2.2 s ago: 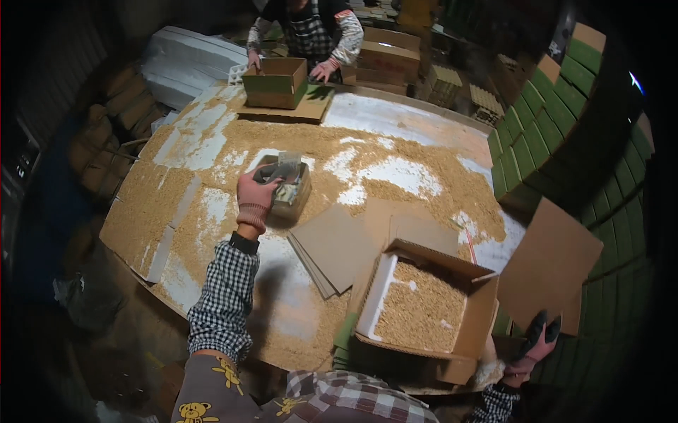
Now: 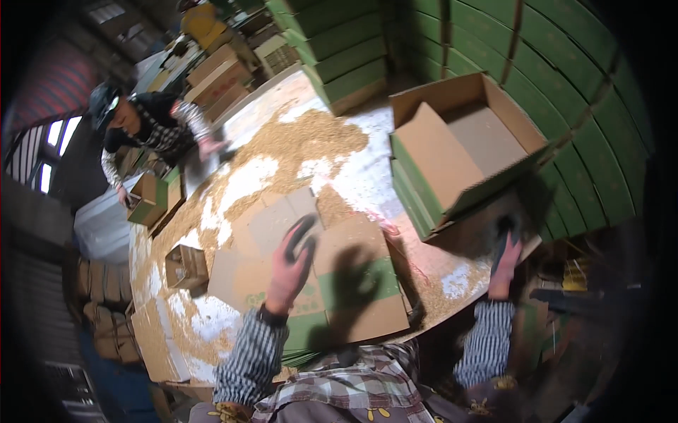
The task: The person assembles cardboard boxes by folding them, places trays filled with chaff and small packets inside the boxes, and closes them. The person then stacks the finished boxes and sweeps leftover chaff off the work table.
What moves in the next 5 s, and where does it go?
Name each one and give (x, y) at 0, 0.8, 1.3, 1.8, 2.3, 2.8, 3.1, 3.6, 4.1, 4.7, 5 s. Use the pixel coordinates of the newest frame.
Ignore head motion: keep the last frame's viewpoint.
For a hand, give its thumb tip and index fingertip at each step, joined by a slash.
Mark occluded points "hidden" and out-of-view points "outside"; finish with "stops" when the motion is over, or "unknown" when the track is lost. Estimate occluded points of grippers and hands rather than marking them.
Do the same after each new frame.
green and brown cardboard box: (328, 286) (266, 333) (281, 325) (259, 318) (293, 292) (339, 286) (313, 300) (282, 315) (309, 339) (303, 360) (277, 311)
white foam tray of chaff: hidden hidden hidden hidden (164, 359) (207, 356) (238, 339) (183, 348) (194, 319) (212, 325) (226, 323)
left hand: (328, 247)/(315, 228) (229, 331)/(224, 310) (251, 324)/(238, 299) (279, 364)/(283, 354) (189, 364)/(177, 367) (232, 336)/(227, 330) (239, 346)/(228, 343) (165, 363)/(168, 350) (196, 329)/(188, 305) (209, 327)/(207, 299) (245, 325)/(237, 318)
right hand: (500, 236)/(499, 224) (299, 268)/(310, 213) (302, 359)/(278, 312) (352, 341)/(348, 325) (350, 309)/(342, 278) (398, 292)/(390, 256) (369, 302)/(356, 266) (322, 311)/(296, 273) (339, 316)/(331, 264) (317, 293)/(323, 244) (329, 289)/(318, 248)

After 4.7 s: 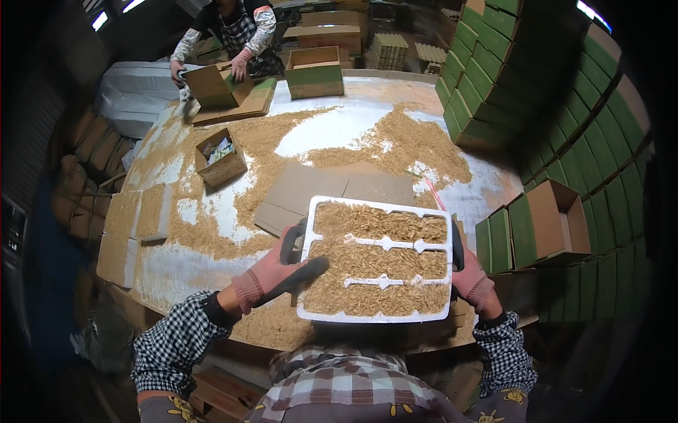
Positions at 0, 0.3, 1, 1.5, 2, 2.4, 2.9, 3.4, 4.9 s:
green and brown cardboard box: (387, 330) (383, 272) (376, 266) (376, 266) (376, 266) (364, 264) (369, 256) (361, 255) (569, 211)
green and brown cardboard box: hidden hidden hidden hidden hidden hidden hidden (446, 269) (389, 271)
white foam tray of chaff: (376, 260) (376, 264) (323, 248) (323, 248) hidden hidden hidden hidden hidden
brown cardboard sheet: hidden hidden (319, 190) (290, 115) (383, 270) (372, 274) (378, 268) (364, 263) hidden
left hand: (321, 260)/(311, 225) (328, 273)/(317, 262) (215, 160)/(214, 161) (280, 247)/(287, 227) (356, 304)/(373, 273) (370, 303)/(391, 275) (373, 283)/(394, 249) (322, 244)/(320, 242) (334, 294)/(319, 267)
right hand: (437, 270)/(451, 233) (444, 270)/(452, 234) (347, 184)/(348, 155) (342, 136)/(345, 123) (409, 306)/(410, 272) (426, 265)/(434, 246) (437, 256)/(437, 242) (399, 269)/(422, 248) (562, 391)/(550, 412)

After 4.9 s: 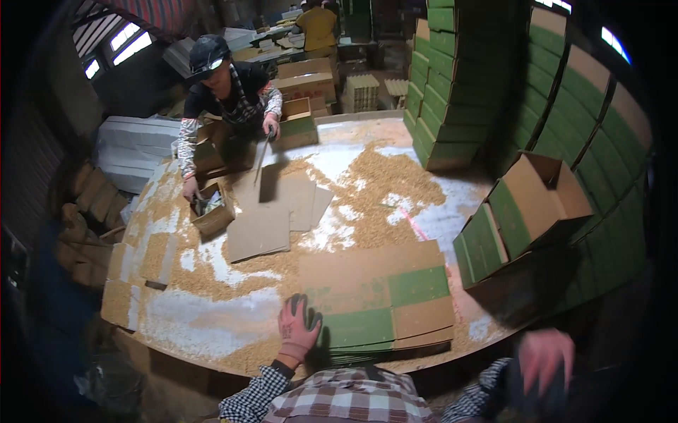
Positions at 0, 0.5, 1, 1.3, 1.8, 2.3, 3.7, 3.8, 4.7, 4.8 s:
green and brown cardboard box: (373, 296) (394, 291) (367, 307) (371, 291) (346, 269) (383, 292) (385, 280) (447, 277) (391, 286) (373, 283)
white foam tray of chaff: (159, 260) (159, 260) (159, 260) (159, 260) (159, 260) (159, 260) (244, 297) (314, 288) (342, 279) (342, 279)
left hand: (322, 321)/(306, 298) (335, 331)/(359, 295) (353, 321)/(364, 299) (323, 306)/(301, 266) (370, 299)/(379, 275) (187, 261)/(172, 257) (184, 292)/(196, 280) (245, 289)/(256, 268) (228, 238)/(221, 223) (208, 230)/(200, 216)
right hand: (565, 372)/(556, 395) (477, 246)/(478, 227) (393, 269)/(418, 224) (405, 260)/(408, 230) (409, 339)/(432, 301) (418, 307)/(429, 280) (405, 283)/(405, 251) (409, 284)/(417, 254) (426, 274)/(425, 244) (403, 241)/(403, 207)

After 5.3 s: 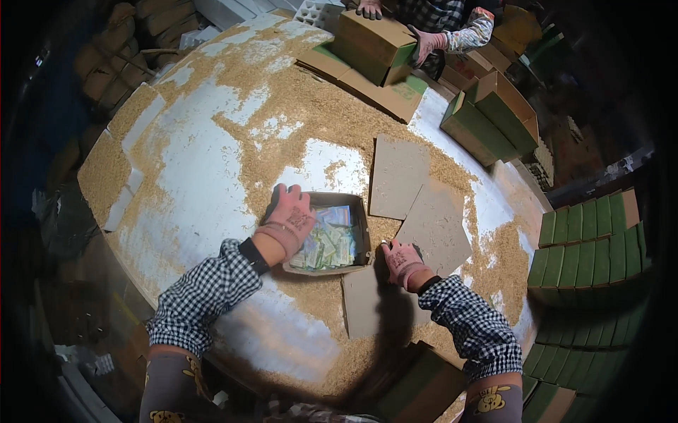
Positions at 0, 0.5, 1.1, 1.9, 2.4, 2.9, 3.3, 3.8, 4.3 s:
green and brown cardboard box: (424, 386) (424, 386) (424, 386) (438, 376) (573, 401) (563, 402) stops
white foam tray of chaff: (109, 180) (109, 180) (109, 180) (109, 180) (109, 180) (109, 180) (109, 180) (126, 183) (279, 91)
brown cardboard sheet: (434, 227) (436, 236) (532, 310) (436, 376) (554, 376) hidden hidden hidden hidden
left hand: (304, 230)/(304, 217) (300, 231)/(304, 220) outside (410, 363)/(416, 330) (552, 396)/(559, 373) (538, 409)/(545, 392) (220, 303)/(196, 282) (143, 210)/(133, 200) (101, 190)/(87, 182)
right hand: (390, 280)/(393, 247) (404, 291)/(399, 263) (525, 379)/(542, 369) (447, 381)/(469, 371) outside outside (431, 411)/(439, 399) (415, 385)/(436, 377) (411, 379)/(431, 371)

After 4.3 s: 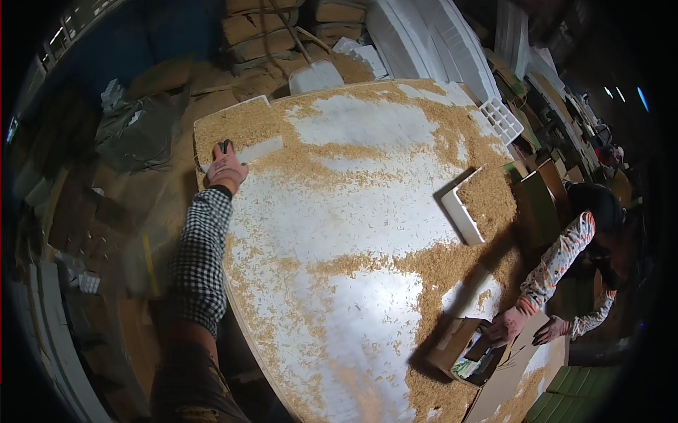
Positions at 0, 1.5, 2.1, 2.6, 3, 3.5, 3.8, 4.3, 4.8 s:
white foam tray of chaff: (237, 132) (390, 372) (390, 372) (390, 372) (390, 372) (382, 370) (376, 397) outside outside
left hand: (242, 164)/(225, 141) outside outside outside unknown

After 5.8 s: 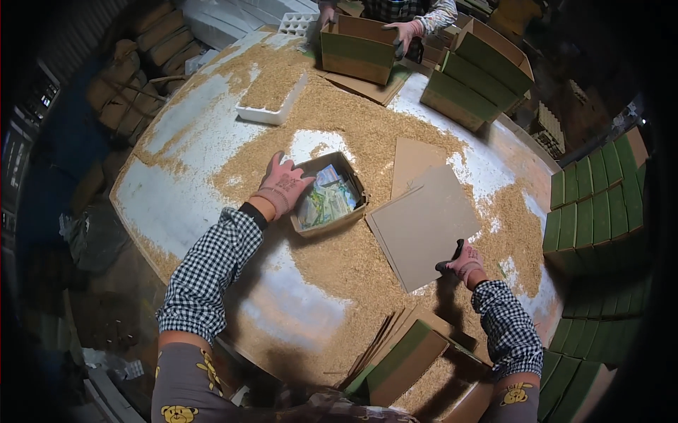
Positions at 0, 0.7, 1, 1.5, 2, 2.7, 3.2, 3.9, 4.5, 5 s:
green and brown cardboard box: (429, 375) (429, 375) (429, 375) (429, 375) (429, 375) (429, 375) (443, 372) (501, 368) hidden hidden
brown cardboard sheet: (426, 225) (529, 321) (547, 363) (546, 372) (527, 364) (439, 397) (439, 381) (492, 362) hidden hidden
small printed packet: hidden (320, 188) (375, 202) (342, 215) hidden hidden hidden hidden hidden hidden
small white packet: hidden hidden (364, 260) (397, 291) (394, 287) hidden hidden hidden hidden hidden
left hand: (290, 194)/(302, 178) (309, 200)/(304, 188) (344, 221)/(342, 209) (360, 222)/(356, 222) (381, 274)/(375, 253) (396, 398)/(424, 384) (410, 343)/(420, 315) (463, 345)/(470, 330) unknown
right hand: (441, 265)/(458, 244) (526, 352)/(540, 337) (519, 391)/(536, 382) (514, 397)/(531, 387) (497, 402)/(514, 392) (434, 417)/(444, 402) (469, 385)/(480, 373) (526, 394)/(534, 363) (568, 418)/(574, 405) (493, 395)/(496, 386)

